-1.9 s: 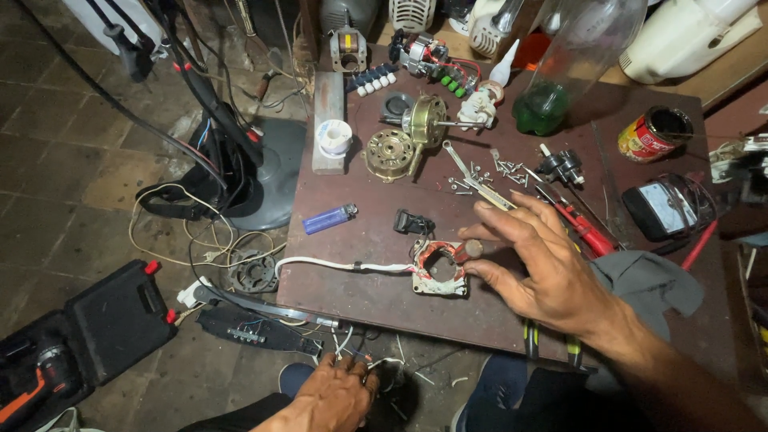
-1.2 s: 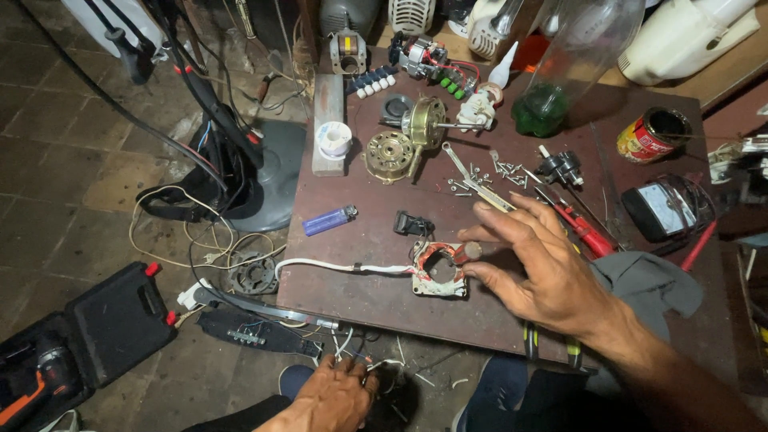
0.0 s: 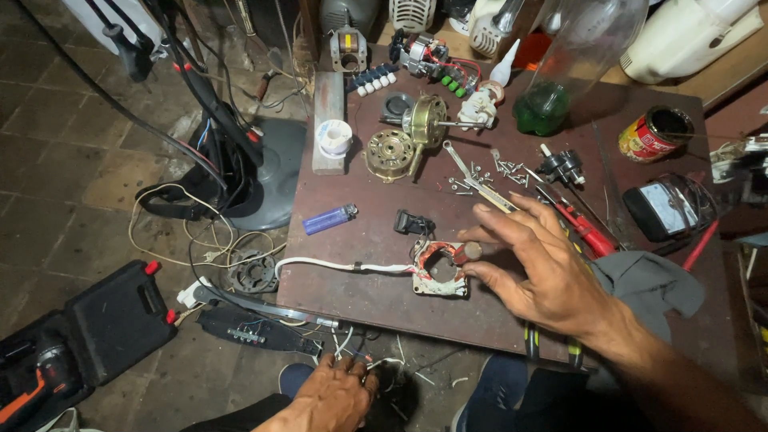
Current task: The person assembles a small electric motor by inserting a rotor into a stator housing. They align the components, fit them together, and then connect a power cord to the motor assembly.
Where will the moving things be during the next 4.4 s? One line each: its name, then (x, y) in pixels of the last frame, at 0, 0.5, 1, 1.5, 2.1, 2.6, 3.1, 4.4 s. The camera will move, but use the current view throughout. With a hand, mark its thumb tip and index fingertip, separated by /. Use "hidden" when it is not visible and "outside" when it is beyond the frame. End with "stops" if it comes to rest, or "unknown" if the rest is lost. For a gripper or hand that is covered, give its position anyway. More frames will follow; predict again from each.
red-handled screwdriver: (466, 253) (466, 253) (467, 252) (467, 253) (466, 253) (469, 272) (506, 279) (670, 229)
left hand: (364, 405)/(371, 381) (364, 409)/(372, 378) (364, 403)/(371, 381) (363, 403)/(371, 383) (364, 405)/(373, 380) (352, 196)/(330, 202) unknown
right hand: (465, 274)/(480, 212) (465, 276)/(480, 211) (466, 275)/(482, 214) (466, 275)/(482, 213) (465, 276)/(483, 213) (462, 281)/(473, 217) (468, 282)/(483, 220) (557, 222)/(622, 151)

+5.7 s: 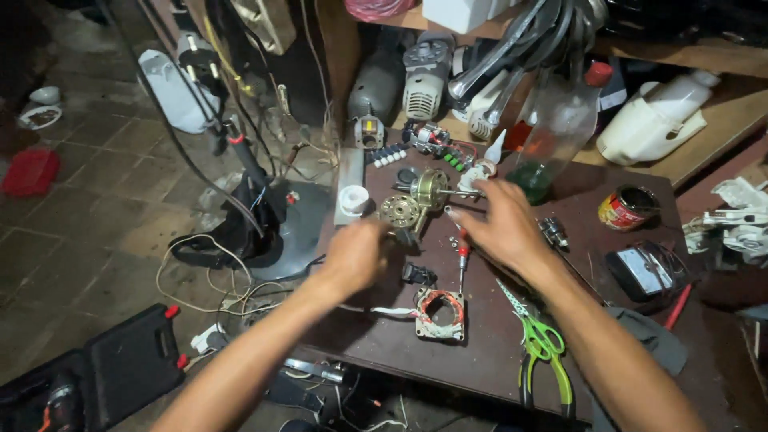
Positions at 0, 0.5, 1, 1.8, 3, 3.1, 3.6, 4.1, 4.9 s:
red-handled screwdriver: (463, 254) (463, 254) (463, 254) (456, 262) (452, 212) stops
rotor with shaft and brass housing: (431, 190) (434, 184) (520, 241) (552, 274) (468, 283) (473, 285) (478, 291) (479, 293) (488, 291)
black power cord with plug: (402, 236) (401, 256) (409, 251) stops
left hand: (385, 252)/(385, 242) (389, 274)/(390, 254) (396, 260)/(396, 235) (430, 244)/(427, 249) (483, 326)/(454, 254) (487, 332)/(454, 250) (498, 336)/(454, 246) (495, 338)/(447, 244) (502, 336)/(451, 241)
right hand: (457, 220)/(474, 187) (423, 208)/(440, 169) (507, 282)/(548, 204) (540, 297)/(594, 252) (532, 327)/(523, 302) (533, 325)/(523, 310) (535, 322)/(522, 334) (535, 325)/(524, 330) (537, 327)/(540, 309)

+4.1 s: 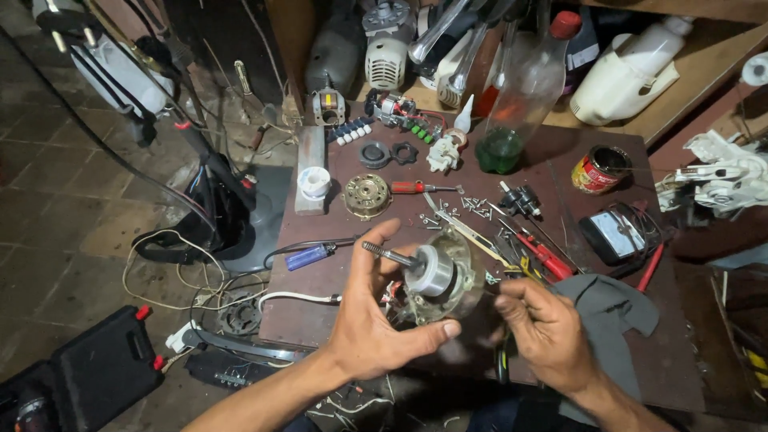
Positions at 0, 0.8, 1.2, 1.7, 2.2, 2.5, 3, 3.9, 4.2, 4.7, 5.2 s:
motor stator with red windings and white cable: (408, 295) (408, 295) (408, 295) (408, 295) (408, 295) (414, 296) (412, 293) (416, 289) (410, 282) (341, 211) (328, 206)
rotor with shaft and brass housing: (440, 277) (451, 273) (469, 289) (517, 278) (588, 251) (577, 253) (578, 255) (564, 254) (567, 253) (537, 258) (523, 259)
left hand: (452, 329)/(401, 228) (459, 327)/(404, 225) (478, 344)/(425, 242) (482, 366)/(460, 273) (407, 338)/(414, 242) (400, 337)/(426, 243) (397, 319)/(403, 298) (401, 307)/(451, 309) (389, 292)/(432, 272) (326, 238)/(324, 171) (310, 231)/(324, 177)
right hand: (503, 305)/(493, 309) (507, 304)/(510, 285) (511, 323)/(481, 257) (515, 324)/(516, 257) (593, 294)/(593, 238) (582, 291)/(582, 239) (581, 291)/(585, 238) (568, 292)/(565, 242) (571, 290)/(566, 241) (534, 294)/(544, 242) (522, 296)/(532, 244)

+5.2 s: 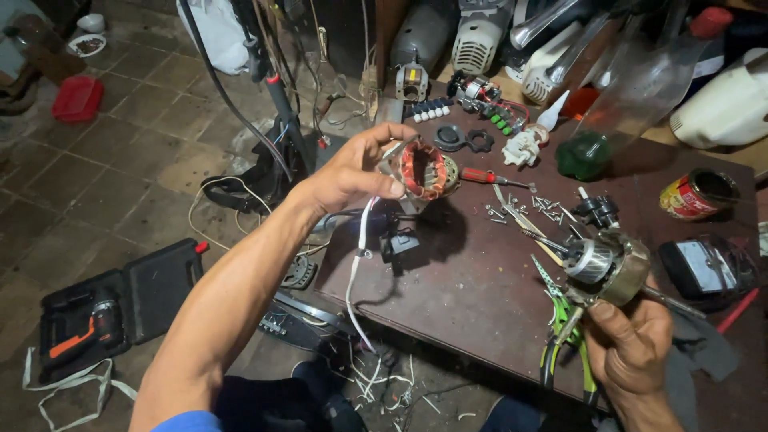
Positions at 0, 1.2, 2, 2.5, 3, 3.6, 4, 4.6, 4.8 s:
motor stator with red windings and white cable: (418, 172) (535, 261) (554, 271) (573, 269) (578, 266) (553, 249) (550, 246) (538, 251) (543, 255)
rotor with shaft and brass housing: (604, 266) (544, 300) (537, 300) (534, 296) (534, 292) (539, 270) (536, 265) (517, 269) (517, 271)
left hand: (400, 192)/(418, 143) (478, 307)/(498, 237) (498, 317)/(515, 249) (507, 317)/(525, 253) (507, 312)/(527, 245) (516, 288)/(520, 224) (560, 235)/(505, 224) (483, 272)/(500, 220) (481, 298)/(503, 223)
right hand: (596, 303)/(615, 254) (532, 344)/(571, 262) (517, 341)/(561, 262) (516, 338)/(557, 260) (517, 331)/(561, 256) (514, 312)/(551, 231) (545, 267)/(532, 258) (565, 270)/(516, 258) (565, 267)/(510, 257)

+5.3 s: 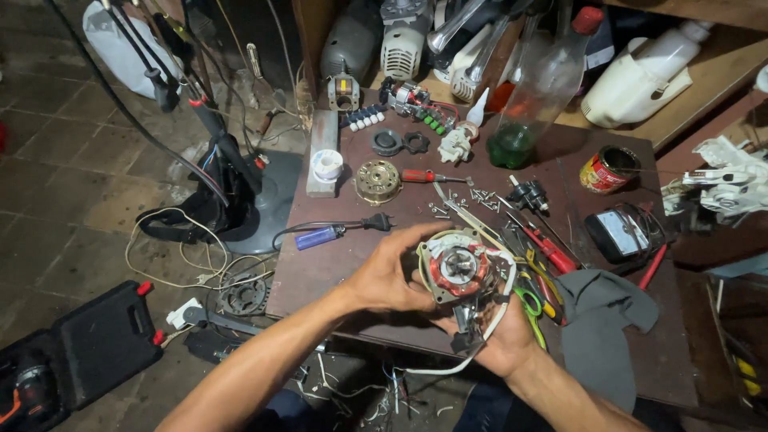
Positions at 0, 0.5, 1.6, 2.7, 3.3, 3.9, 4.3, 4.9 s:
motor stator with red windings and white cable: (456, 266) (443, 262) (431, 236) (425, 236) (425, 238) (431, 238) (434, 239) (447, 256)
rotor with shaft and brass housing: (457, 271) (444, 265) (427, 248) (423, 246) (424, 245) (428, 247) (430, 250) (432, 266)
left hand: (440, 304)/(452, 223) (431, 301)/(441, 230) (437, 275)/(408, 222) (426, 277)/(404, 214) (431, 280)/(412, 215) (435, 289)/(422, 229) (432, 280)/(406, 217) (433, 300)/(432, 230)
right hand: (481, 264)/(433, 265) (476, 261)/(429, 282) (459, 288)/(487, 245) (476, 286)/(485, 269) (508, 267)/(523, 236) (500, 271)/(511, 236) (472, 304)/(522, 217) (471, 290)/(431, 206)

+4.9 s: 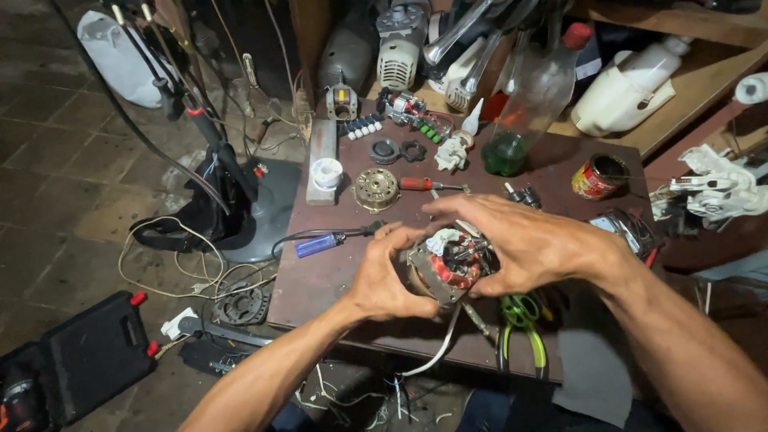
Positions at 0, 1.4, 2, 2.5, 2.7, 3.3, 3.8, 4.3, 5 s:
motor stator with red windings and white cable: (449, 262) (447, 249) (439, 248) (438, 243) (434, 244) (434, 246) (443, 254) (442, 261) (411, 220)
rotor with shaft and brass housing: (434, 271) (422, 262) (415, 259) (417, 253) (414, 255) (414, 257) (420, 264) (421, 270) (401, 244)
left hand: (436, 305)/(433, 236) (431, 294)/(434, 242) (436, 291)/(433, 261) (439, 284)/(426, 259) (438, 289)/(426, 267) (434, 290)/(424, 267) (443, 301)/(439, 272) (455, 315)/(447, 270) (438, 259)/(395, 208)
right hand: (473, 295)/(433, 213) (465, 288)/(425, 211) (458, 280)/(424, 214) (449, 274)/(423, 212) (449, 280)/(421, 217) (445, 276)/(418, 221) (451, 287)/(425, 230) (453, 295)/(415, 240) (427, 262)/(436, 246)

